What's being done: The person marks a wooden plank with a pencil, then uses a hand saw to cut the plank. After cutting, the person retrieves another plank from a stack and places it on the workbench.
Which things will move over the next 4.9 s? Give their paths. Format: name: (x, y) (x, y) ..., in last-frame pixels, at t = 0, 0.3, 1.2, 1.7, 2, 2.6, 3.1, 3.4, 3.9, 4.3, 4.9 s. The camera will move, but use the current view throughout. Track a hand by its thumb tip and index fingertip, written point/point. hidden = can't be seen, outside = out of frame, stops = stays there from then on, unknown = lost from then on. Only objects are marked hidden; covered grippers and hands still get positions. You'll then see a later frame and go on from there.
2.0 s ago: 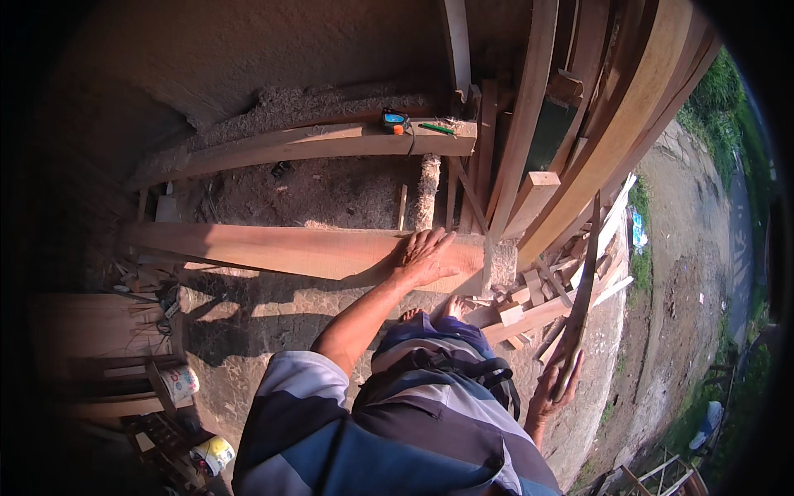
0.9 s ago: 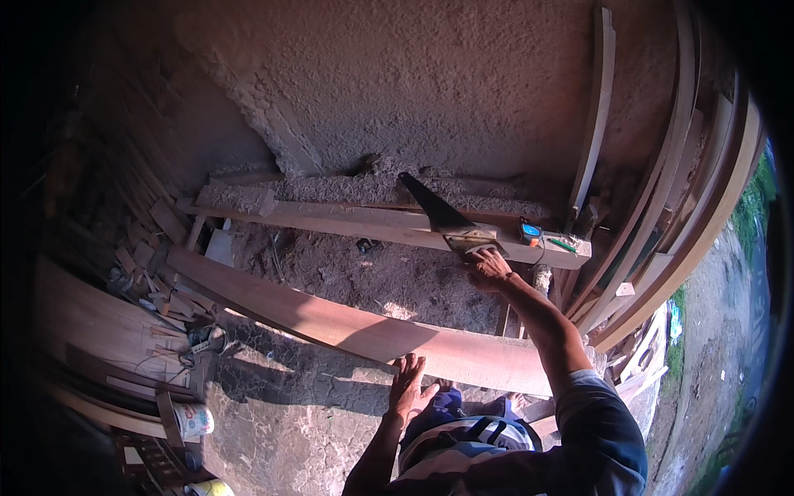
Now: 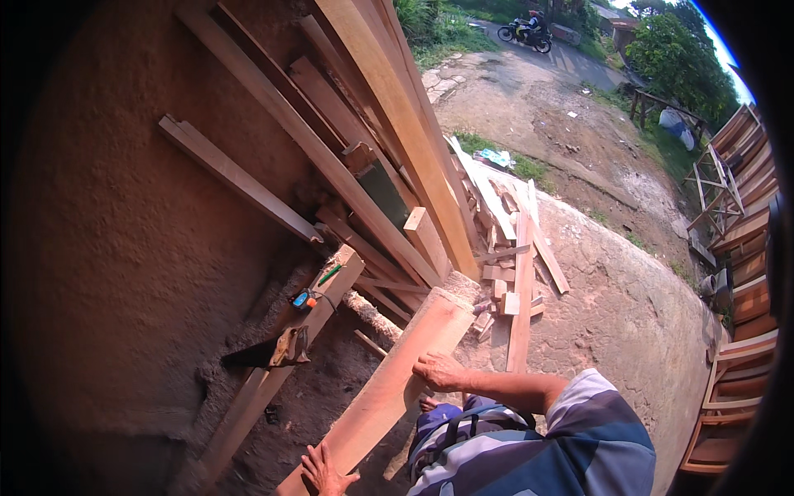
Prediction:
reddish sawn wooden plank: (357, 428) (358, 420) (359, 429) (369, 407) (389, 380) (402, 343) (402, 343) hidden hidden hidden hidden
left hand: (357, 479)/(319, 446) (342, 483)/(311, 449) (345, 473)/(312, 457) (359, 448)/(331, 427) (406, 404)/(387, 375) (475, 423)/(468, 423) (569, 357)/(563, 359) (657, 267)/(649, 266) (639, 272)/(635, 275) (650, 240)/(646, 244) (652, 187)/(650, 191)
right hand: (422, 381)/(411, 371) (416, 367)/(409, 347) (438, 352)/(433, 327) (469, 385)/(484, 368) (525, 444)/(528, 439) (593, 456)/(591, 454) (641, 396)/(638, 395) (659, 392)/(656, 394) (694, 319)/(690, 321) (702, 262)/(699, 265) (689, 244)/(687, 247)

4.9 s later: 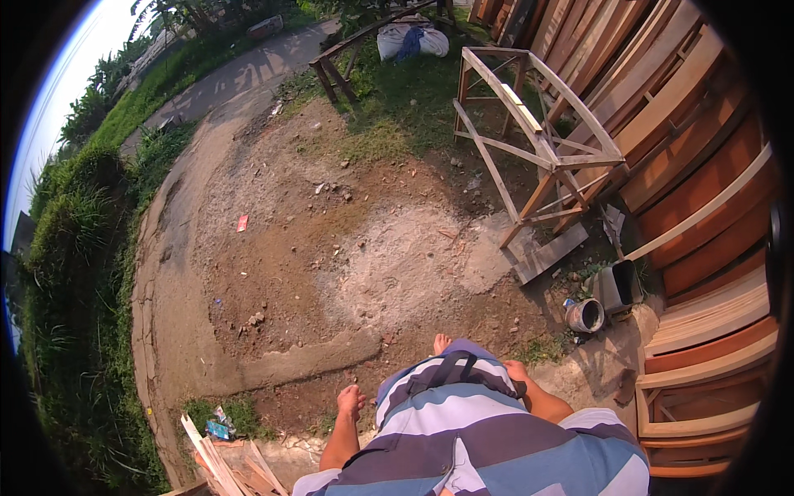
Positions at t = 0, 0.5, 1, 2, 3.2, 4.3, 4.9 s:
long weathered grey-faced plank: hidden (612, 101) (612, 101) (612, 101) (685, 88) (652, 53) (554, 17)
long pale wooden plank: hidden hidden hidden hidden hidden (646, 35) (568, 11)
left hand: (355, 385)/(357, 384) (350, 292)/(353, 295) (372, 107)/(371, 111) (422, 39)/(422, 42) (641, 61)/(648, 67) (615, 35)/(630, 45) (572, 12)/(582, 21)
right hand: (500, 364)/(500, 362) (464, 185)/(466, 182) (457, 100)/(461, 99) (490, 59)/(501, 58) (510, 77)/(510, 82) (511, 74)/(511, 81) (554, 45)/(571, 46)

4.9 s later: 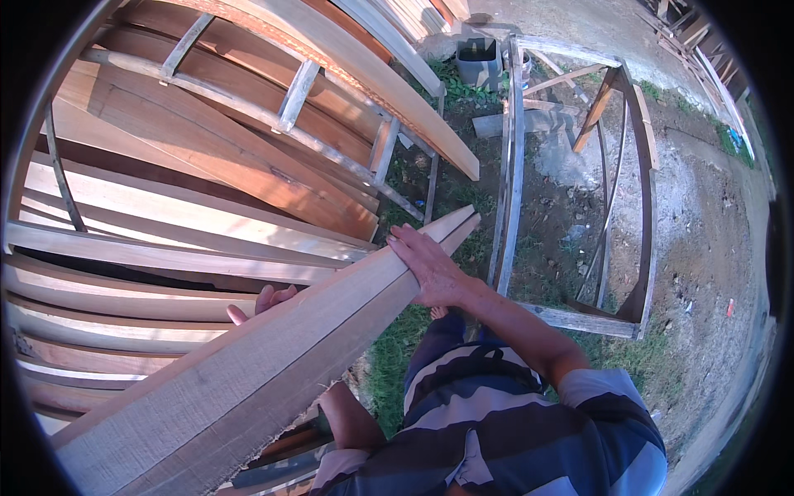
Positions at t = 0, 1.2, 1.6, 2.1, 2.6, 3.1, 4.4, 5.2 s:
long weathered grey-faced plank: (292, 391) (288, 444) (361, 437) (465, 429) (617, 346) (729, 277) (735, 289) (724, 191)
long pale wooden plank: (254, 353) (283, 444) (392, 487) (525, 479) (676, 427) hidden hidden (746, 197)
left hand: (247, 341)/(249, 296) (191, 433)/(202, 412) (328, 476)/(372, 485) (528, 484)/(568, 462) (641, 471)/(679, 434) (683, 447)/(711, 408) (753, 303)/(744, 299) (748, 162)/(741, 170)
right hand: (402, 298)/(390, 238) (358, 449)/(371, 437) (452, 472)/(487, 489) (521, 483)/(563, 489) (576, 468)/(616, 477) (589, 449)/(619, 461) (672, 411)/(684, 392) (733, 288)/(732, 278)

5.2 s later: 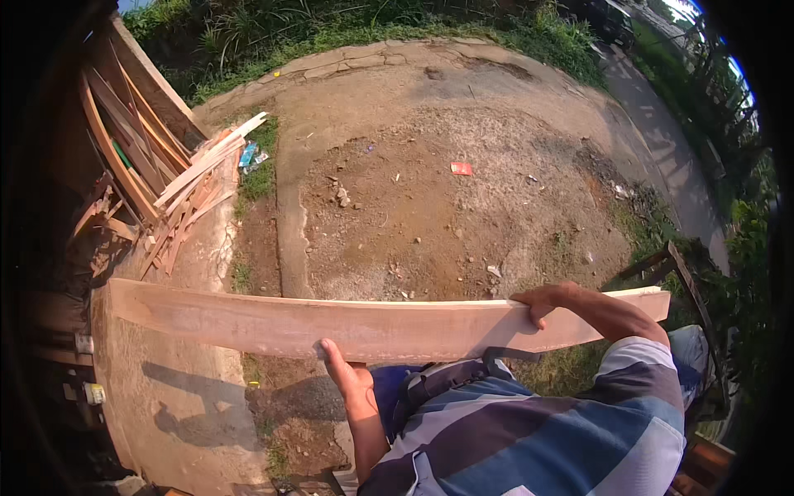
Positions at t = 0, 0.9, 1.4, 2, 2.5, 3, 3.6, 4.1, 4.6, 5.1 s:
long weathered grey-faced plank: (397, 332) (247, 347) (165, 366) (127, 366) (102, 344) (92, 317) (82, 296) (80, 276) (79, 260) (78, 242)
long pale wooden plank: (403, 303) (247, 325) hidden hidden hidden hidden (79, 306) (77, 287) (76, 269) (76, 253)
left hand: (351, 322)/(358, 314) (187, 389)/(205, 372) (155, 367)/(168, 364) (118, 364)/(129, 362) (93, 344)/(104, 343) (85, 315)/(94, 316) (77, 295)/(83, 296) (75, 275)/(78, 274) (75, 260)/(79, 260) (73, 241)/(79, 243)
right hand: (551, 345)/(527, 324) (310, 313)/(310, 300) (227, 269)/(231, 266) (157, 282)/(165, 282) (126, 293)/(136, 289) (114, 277)/(123, 275) (97, 268)/(105, 265) (98, 250)/(102, 249) (92, 242)/(96, 239) (91, 224)/(94, 220)

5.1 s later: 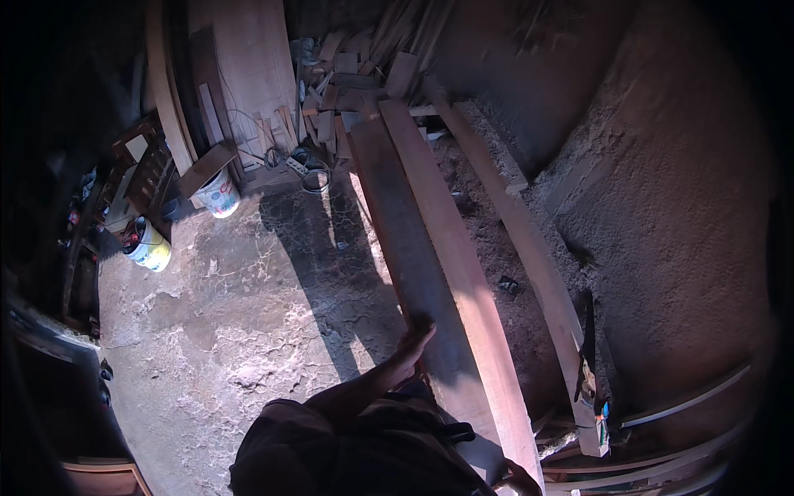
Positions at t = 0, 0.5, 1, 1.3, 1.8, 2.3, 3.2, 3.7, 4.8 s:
long weathered grey-faced plank: (428, 304) (463, 255) (463, 248) (485, 344) (485, 275) (510, 244) (528, 331) (530, 340) (496, 242)
long pale wooden plank: (392, 321) (434, 259) (474, 309) (498, 340) (479, 305) (458, 267) (458, 267) (482, 359) (449, 236)
left hand: (432, 324)/(429, 328) (458, 253)/(456, 263) (440, 245)/(436, 244) (448, 230)/(427, 205) (451, 340)/(507, 345) (460, 247)/(514, 260) (465, 226)/(510, 230) (453, 292)/(480, 268) (462, 309)/(461, 265)
right hand: (490, 478)/(499, 455) (504, 403)/(514, 374) (489, 381)/(518, 353) (469, 439)/(508, 397) (495, 474)/(532, 441) (515, 409)/(548, 364) (522, 361)/(546, 321) (507, 358)/(531, 322) (493, 333)/(503, 321)

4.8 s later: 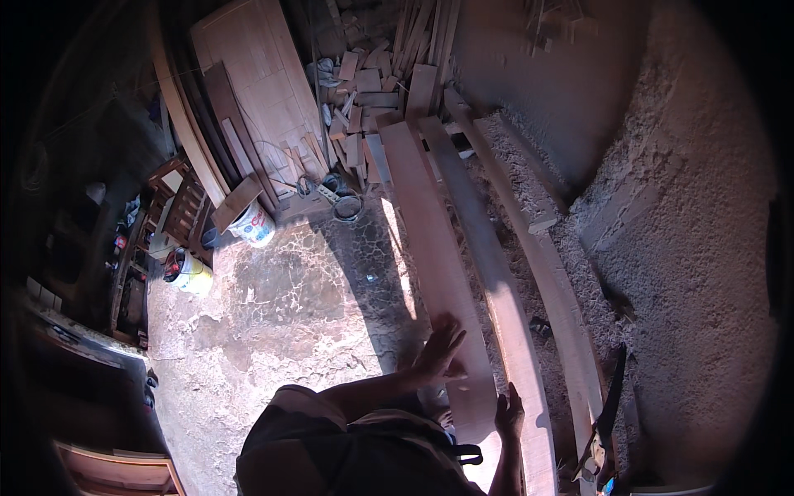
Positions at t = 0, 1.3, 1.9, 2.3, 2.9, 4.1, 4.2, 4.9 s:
long weathered grey-faced plank: (505, 304) (470, 228) stops
long pale wooden plank: (449, 298) (423, 238) (441, 243) (454, 279) (497, 418) outside outside (526, 491)
left hand: (463, 374)/(463, 328) (442, 268)/(421, 257) (468, 258)/(429, 236) (448, 240)/(423, 225) (467, 220)/(459, 216) (492, 445)/(518, 442) (495, 447)/(520, 443) (516, 438)/(530, 429)
right hand: (496, 398)/(512, 384) (458, 396)/(485, 369) (500, 419)/(509, 402) (471, 398)/(488, 380) (473, 413)/(497, 405) (469, 473)/(501, 478) (465, 486)/(495, 492) outside

